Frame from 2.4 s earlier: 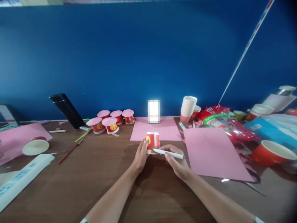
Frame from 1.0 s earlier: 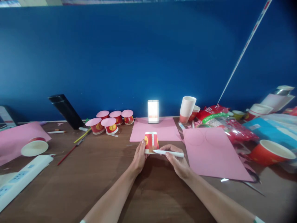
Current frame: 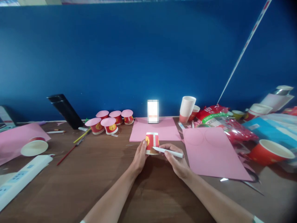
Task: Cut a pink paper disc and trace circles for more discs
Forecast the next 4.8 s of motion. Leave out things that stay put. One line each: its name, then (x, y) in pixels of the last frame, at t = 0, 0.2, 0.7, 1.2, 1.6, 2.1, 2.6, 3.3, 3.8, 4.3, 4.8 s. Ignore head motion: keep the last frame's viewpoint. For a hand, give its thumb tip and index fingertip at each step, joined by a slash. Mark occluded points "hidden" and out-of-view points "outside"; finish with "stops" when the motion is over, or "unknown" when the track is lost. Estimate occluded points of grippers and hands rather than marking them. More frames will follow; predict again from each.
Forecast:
red paper cup: (152, 143) (152, 142) (152, 142) (152, 143) (150, 143) (146, 141) (147, 142) (146, 142) (147, 141) (146, 142) (144, 142)
white marker pen: (168, 152) (169, 152) (168, 152) (169, 152) (175, 147) (165, 152) stops
left hand: (146, 141)/(151, 142) (146, 141)/(151, 141) (147, 141)/(152, 142) (147, 141)/(151, 142) (144, 140)/(147, 139) (141, 140)/(146, 140) (140, 139)/(147, 140) (140, 139)/(147, 139) (139, 137)/(149, 140) (139, 139)/(148, 141) (137, 139)/(146, 140)
right hand: (165, 150)/(161, 149) (166, 150)/(162, 149) (165, 151)/(161, 150) (166, 150)/(161, 149) (173, 145)/(169, 140) (161, 154)/(157, 144) (162, 154)/(157, 143) (162, 151)/(159, 142) stops

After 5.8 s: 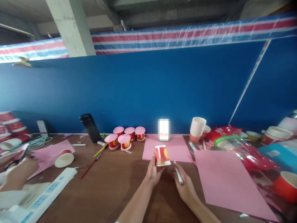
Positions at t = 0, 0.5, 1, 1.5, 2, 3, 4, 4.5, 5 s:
white marker pen: (179, 173) (177, 173) (177, 174) (177, 174) (176, 174) (176, 174) (176, 174) (177, 174) (184, 163)
right hand: (175, 173)/(172, 161) (174, 173)/(171, 162) (174, 174)/(171, 163) (174, 174)/(170, 163) (174, 174)/(170, 164) (174, 174)/(170, 163) (173, 174)/(170, 163) (173, 173)/(170, 163) (179, 159)/(177, 151)

